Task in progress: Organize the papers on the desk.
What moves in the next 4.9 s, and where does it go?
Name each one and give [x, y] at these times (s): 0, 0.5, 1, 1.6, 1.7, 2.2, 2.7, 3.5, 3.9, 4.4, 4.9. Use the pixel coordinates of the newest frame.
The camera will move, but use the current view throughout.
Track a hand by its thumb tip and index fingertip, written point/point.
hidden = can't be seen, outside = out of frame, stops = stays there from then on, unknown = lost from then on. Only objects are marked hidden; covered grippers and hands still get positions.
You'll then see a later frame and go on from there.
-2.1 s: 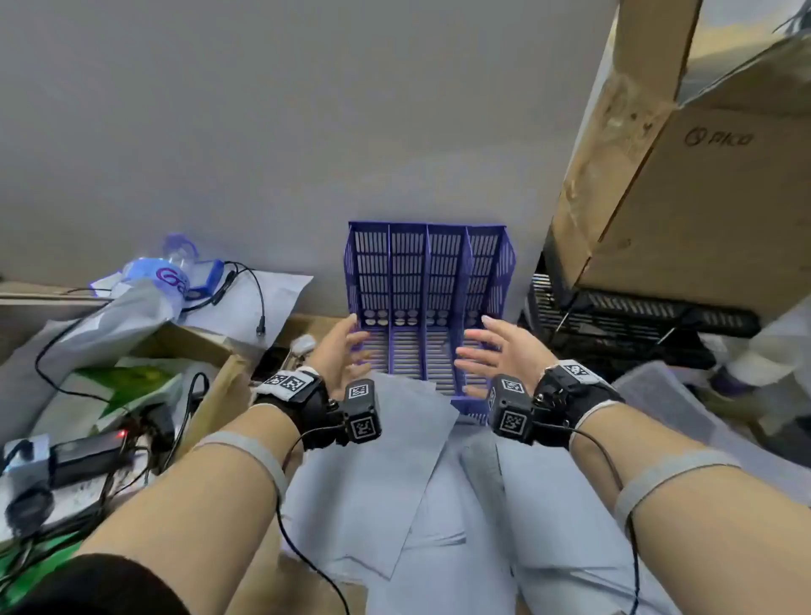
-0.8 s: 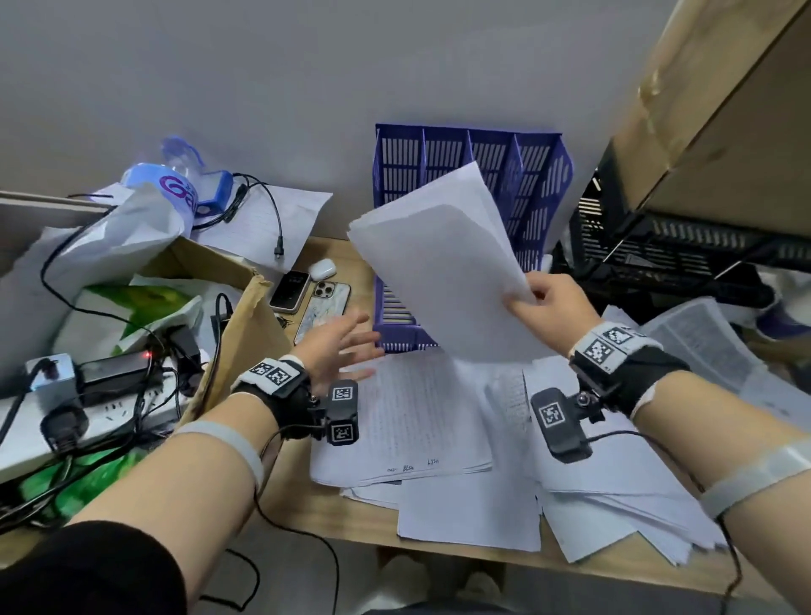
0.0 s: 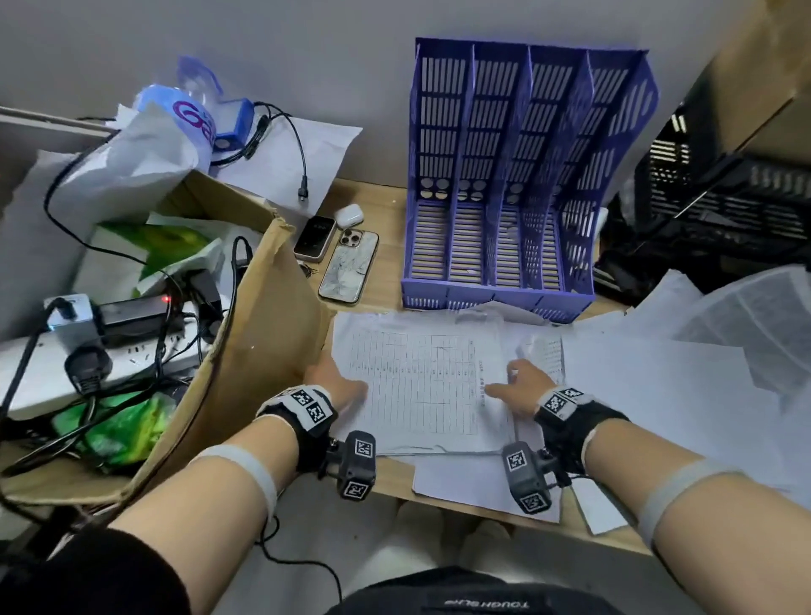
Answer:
paper stack with printed table: [421, 383] [466, 348] [524, 336] [573, 252] [574, 246] [562, 258] [561, 267] [612, 213] [611, 259] [640, 358] [579, 363]
blank white sheets: [659, 399] [659, 399] [659, 399] [668, 379] [673, 384] [640, 407] [655, 404] outside [668, 411] [702, 407] hidden
left hand: [363, 386]/[344, 369] [393, 352]/[397, 341] [460, 325]/[455, 317] [491, 274]/[484, 284] [494, 267]/[489, 273] [489, 274]/[485, 275] [489, 281]/[481, 287] [535, 246]/[514, 265] [536, 274]/[520, 300] [541, 357]/[543, 357] [494, 363]/[503, 343]
right hand: [485, 390]/[511, 390] [545, 381]/[537, 368] [648, 484]/[661, 404] [679, 425]/[657, 408] [670, 432]/[658, 412] [672, 486]/[664, 408] [658, 470]/[645, 418] outside [687, 469]/[681, 465] [646, 439]/[641, 407] [739, 503]/[779, 509]

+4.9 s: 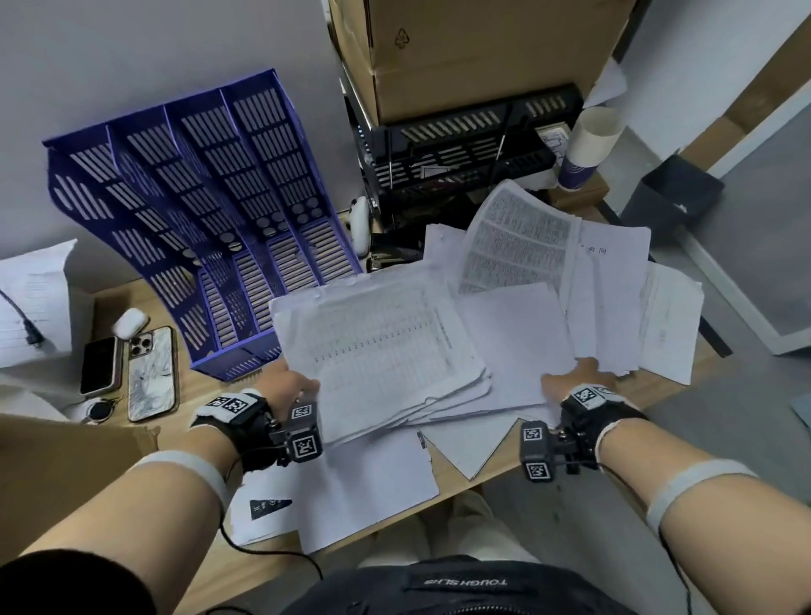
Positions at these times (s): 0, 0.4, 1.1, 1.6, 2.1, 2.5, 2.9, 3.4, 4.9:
paper stack with printed table: [378, 351] [386, 357] [414, 353] [391, 419] [425, 388] [425, 388] [432, 382] [417, 398] [415, 398]
text sheet with black stripe: [513, 342] [516, 339] [472, 263] [428, 348] [424, 375] [421, 376] [427, 366] [392, 417] hidden
densely printed column sheet: [517, 243] [517, 243] [517, 243] [517, 243] [519, 258] [519, 252] [582, 249] [441, 331] [411, 358]
white sheets with paragraphs of text: hidden hidden hidden hidden hidden hidden [521, 292] [521, 292] [578, 255]
left hand: [315, 392]/[319, 368] [323, 398]/[330, 371] [367, 378]/[376, 359] [377, 389]/[382, 378] [370, 394]/[360, 395] [364, 386]/[352, 402] [365, 383]/[358, 395] [357, 359]/[368, 383] [339, 401]/[323, 403]
right hand: [552, 384]/[583, 368] [568, 369]/[575, 359] [473, 316]/[473, 315] [391, 410]/[403, 408] [535, 319]/[555, 327] [531, 312]/[538, 319] [589, 278]/[590, 279] [440, 384]/[441, 385] [657, 323]/[650, 300]

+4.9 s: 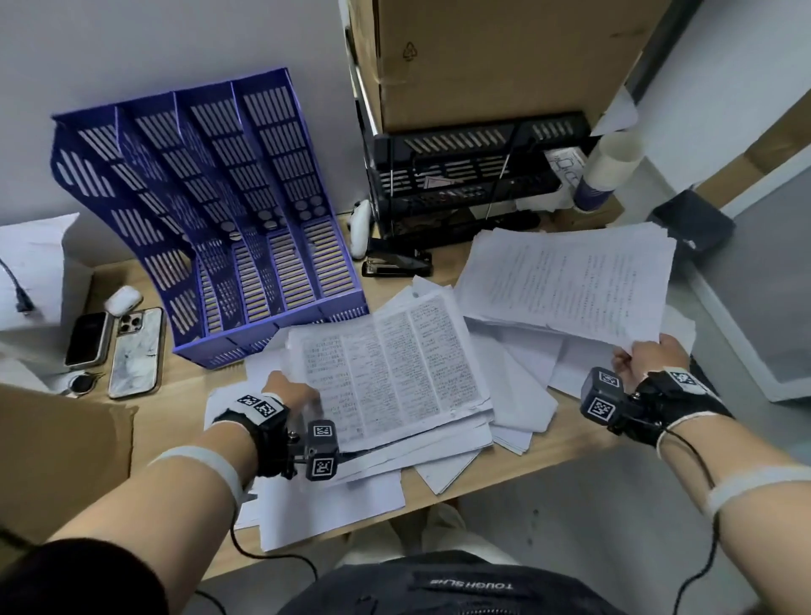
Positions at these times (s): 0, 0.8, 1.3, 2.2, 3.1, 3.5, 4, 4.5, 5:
paper stack with printed table: [393, 406] [385, 416] [363, 420] [270, 456] [245, 439] stops
white sheets with paragraphs of text: [568, 281] [384, 379] [351, 390] [264, 451] [238, 422] stops
worksheet with small pictures: hidden hidden hidden [436, 374] [461, 368] [468, 358] [476, 353] [393, 368] [266, 435]
left hand: [316, 401]/[300, 401] [310, 392]/[314, 380] [309, 410]/[301, 419] [233, 375]/[201, 357] [380, 374]/[376, 359] [390, 386]/[379, 378] [389, 364]/[394, 360] [301, 399]/[306, 397] [142, 441]/[141, 437]
right hand: [641, 358]/[636, 334] [472, 383]/[482, 381] [437, 404]/[437, 389] [467, 351]/[504, 311] [570, 385]/[530, 372] [561, 358]/[548, 378] [553, 371]/[549, 370] [462, 364]/[485, 331] [367, 418]/[341, 402]

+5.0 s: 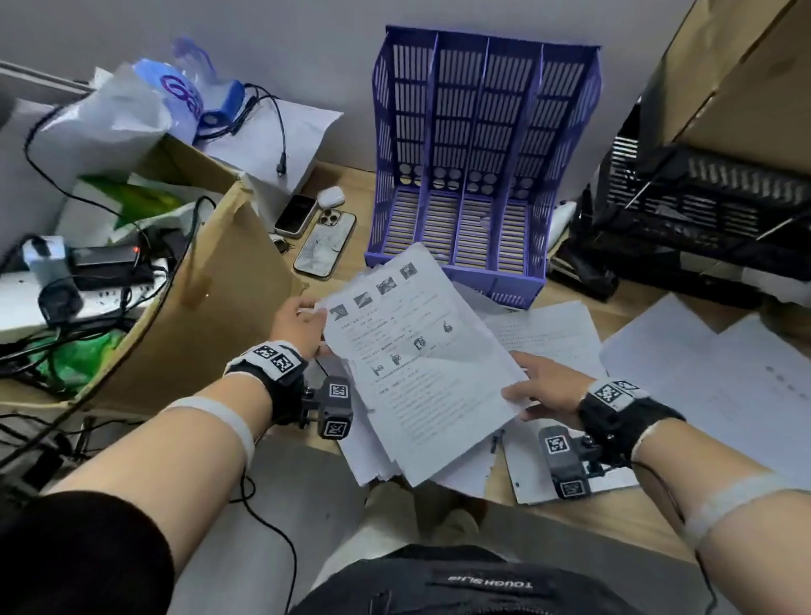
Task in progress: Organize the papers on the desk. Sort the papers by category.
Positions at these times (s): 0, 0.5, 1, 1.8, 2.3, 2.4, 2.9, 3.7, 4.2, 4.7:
paper stack with printed table: [374, 431] [373, 405] [357, 395] stops
worksheet with small pictures: [418, 361] [378, 360] [372, 370] [344, 302] hidden hidden hidden hidden hidden hidden
lightly printed text sheet: [558, 380] [558, 380] [558, 384] [412, 350] [342, 338] [346, 322] [346, 322] [346, 322] [346, 322] hidden
creased sheets with black border: hidden [426, 340] [426, 340] [453, 355] [464, 361] [465, 351] [524, 254] [468, 332] [434, 341] [396, 376]
left hand: [323, 312]/[322, 308] [340, 369]/[321, 380] [311, 359]/[297, 345] [369, 353]/[378, 338] [327, 342]/[288, 298] [355, 332]/[331, 288] [506, 323]/[517, 277] [421, 265]/[427, 293] [370, 256]/[379, 281] [347, 285]/[361, 296]
right hand: [507, 398]/[487, 371] [452, 383]/[466, 374] [484, 409]/[527, 368] [445, 335]/[438, 329] [484, 372]/[486, 377] [486, 358]/[489, 368] [492, 240]/[519, 260] [522, 347]/[513, 335] [487, 360]/[473, 335] [439, 330]/[470, 271]

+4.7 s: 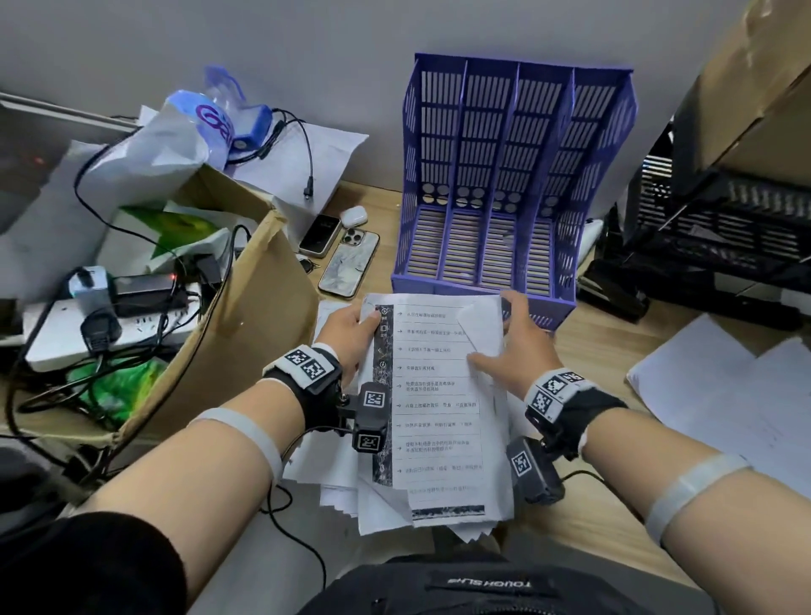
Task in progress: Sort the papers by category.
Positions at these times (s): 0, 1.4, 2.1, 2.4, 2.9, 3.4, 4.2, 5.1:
creased sheets with black border: [433, 408] [370, 382] [367, 374] [379, 378] [417, 380] [417, 380] [417, 380] hidden
list sheets with black side stripe: hidden [467, 473] [467, 473] [467, 473] [502, 441] [542, 427] [580, 377] [365, 399]
left hand: [377, 309]/[390, 320] [333, 323]/[336, 323] [327, 457]/[324, 450] [343, 444]/[328, 441] [422, 430]/[427, 404] [445, 424]/[483, 404] [510, 367]/[477, 353] [317, 371]/[310, 363]
right hand: [470, 356]/[501, 295] [442, 338]/[449, 345] [442, 345]/[438, 340] [472, 354]/[477, 338] [505, 422]/[512, 421] [567, 393]/[560, 396] [626, 434]/[618, 402] [406, 412]/[404, 397]

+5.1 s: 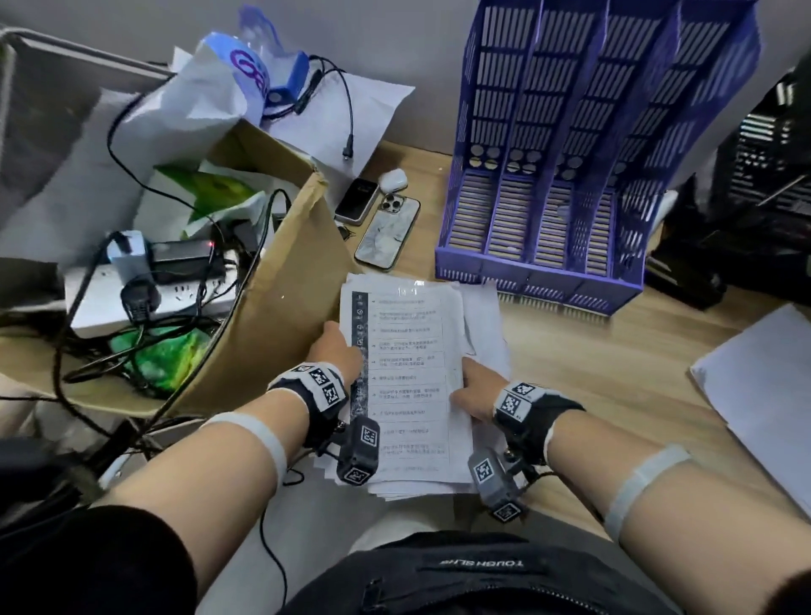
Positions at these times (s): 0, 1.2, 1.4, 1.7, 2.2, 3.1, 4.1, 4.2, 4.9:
list sheets with black side stripe: [405, 380] [430, 373] [440, 350] stops
faintly marked white sheets: [760, 380] [760, 380] [760, 380] [760, 380] [786, 373] [685, 361] [755, 296] [762, 265] [775, 419]
white document with title page: outside outside outside outside outside [762, 428] [757, 458] [750, 455] [745, 488]
left hand: [354, 347]/[346, 339] [390, 363]/[397, 346] [439, 344]/[440, 328] [588, 368]/[594, 360] [764, 410]/[741, 408] [662, 394]/[654, 400] [703, 247]/[727, 239] [695, 241]/[717, 231] [730, 465]/[718, 471]
right hand: [446, 395]/[443, 378] [470, 374]/[469, 330] [513, 378]/[519, 334] [671, 435]/[685, 395] outside outside outside/[805, 534] outside [773, 533]/[777, 506]

